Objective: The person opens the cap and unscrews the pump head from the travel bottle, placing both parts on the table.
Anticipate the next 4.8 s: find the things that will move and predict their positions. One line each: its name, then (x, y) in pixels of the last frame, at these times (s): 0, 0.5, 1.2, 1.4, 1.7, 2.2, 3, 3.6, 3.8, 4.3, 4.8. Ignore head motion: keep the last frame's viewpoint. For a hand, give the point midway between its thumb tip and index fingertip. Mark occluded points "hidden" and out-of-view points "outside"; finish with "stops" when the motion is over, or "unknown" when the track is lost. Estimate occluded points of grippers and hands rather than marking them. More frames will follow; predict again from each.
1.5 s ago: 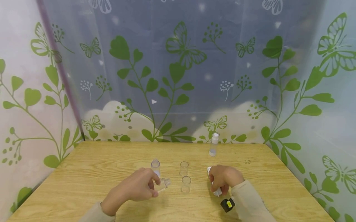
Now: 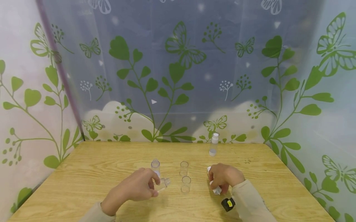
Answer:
clear travel bottle body: (160, 184) (160, 184) (159, 184) (159, 184) (159, 184) (159, 183) (151, 185) (151, 185) (151, 185) (150, 184) (151, 182)
right hand: (210, 182) (211, 182) (210, 181) (210, 182) (211, 182) (211, 182) (211, 179) (211, 179) (211, 179) (210, 179) (212, 175)

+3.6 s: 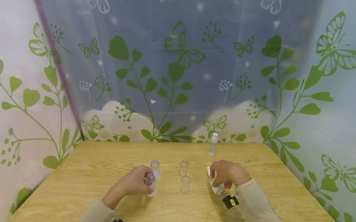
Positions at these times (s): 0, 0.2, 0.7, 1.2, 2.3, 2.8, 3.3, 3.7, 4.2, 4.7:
clear travel bottle body: (212, 149) (212, 149) (212, 149) (212, 149) (212, 149) (213, 148) (213, 147) (218, 134) (212, 156) (176, 177)
white pump head: (215, 138) (215, 138) (215, 138) (215, 138) (215, 138) (215, 139) (214, 137) (220, 123) (218, 142) (189, 171)
clear plastic cap: (215, 136) (215, 136) (215, 136) (215, 136) (215, 136) (215, 137) (214, 135) (220, 121) (220, 140) (191, 169)
left hand: (153, 184) (153, 184) (154, 184) (159, 166) (209, 147) (211, 147) (212, 145) (219, 137) (212, 159) (179, 180)
right hand: (211, 179) (211, 179) (210, 179) (211, 174) (227, 167) (228, 168) (225, 167) (226, 167) (221, 167) (215, 169)

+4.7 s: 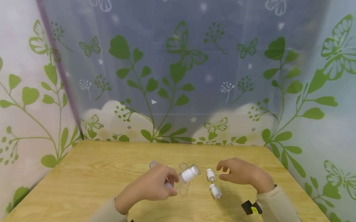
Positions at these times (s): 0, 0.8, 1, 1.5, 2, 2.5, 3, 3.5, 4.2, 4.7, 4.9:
clear travel bottle body: (176, 180) (170, 200) (169, 200) (171, 202) (172, 204) (172, 203) (172, 202) (171, 201) (166, 198) (161, 189) (162, 188)
white pump head: (189, 174) (182, 194) (181, 194) (183, 197) (185, 199) (184, 198) (184, 197) (183, 197) (178, 193) (174, 185) (175, 182)
clear plastic cap: (191, 172) (185, 193) (185, 193) (186, 197) (187, 199) (187, 198) (187, 197) (186, 197) (191, 189) (193, 189) (195, 189)
left hand: (178, 183) (171, 200) (171, 201) (173, 202) (173, 203) (173, 202) (171, 201) (170, 200) (164, 196) (160, 188) (163, 189)
right hand: (215, 172) (194, 185) (189, 187) (182, 194) (181, 197) (181, 196) (180, 195) (180, 195) (190, 187) stops

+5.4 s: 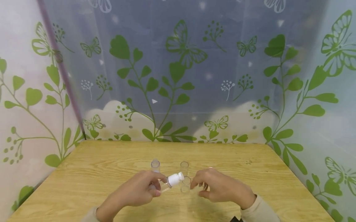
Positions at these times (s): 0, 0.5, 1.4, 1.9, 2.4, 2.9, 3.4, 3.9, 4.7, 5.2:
clear travel bottle body: (163, 184) (164, 185) (165, 186) (164, 185) (165, 188) (168, 192) (171, 195) stops
white pump head: (175, 179) (176, 180) (177, 180) (176, 180) (177, 182) (180, 186) (183, 190) (184, 192) stops
clear plastic cap: (197, 192) (193, 198) (187, 205) stops
left hand: (164, 185) (166, 185) (166, 186) (165, 185) (166, 187) (169, 191) (173, 196) stops
right hand: (193, 188) (189, 194) (184, 200) (182, 198) (188, 182) (184, 179) (179, 190) (178, 192) stops

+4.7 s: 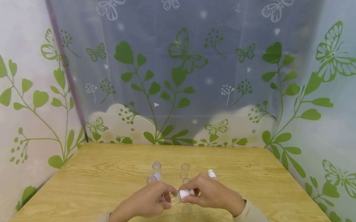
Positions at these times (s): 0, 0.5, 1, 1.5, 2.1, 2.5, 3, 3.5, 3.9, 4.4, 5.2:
right hand: (180, 194) (179, 194) (180, 193) (180, 190) (179, 182) (181, 186) (182, 190) (182, 191) (180, 188) (180, 187) (181, 191)

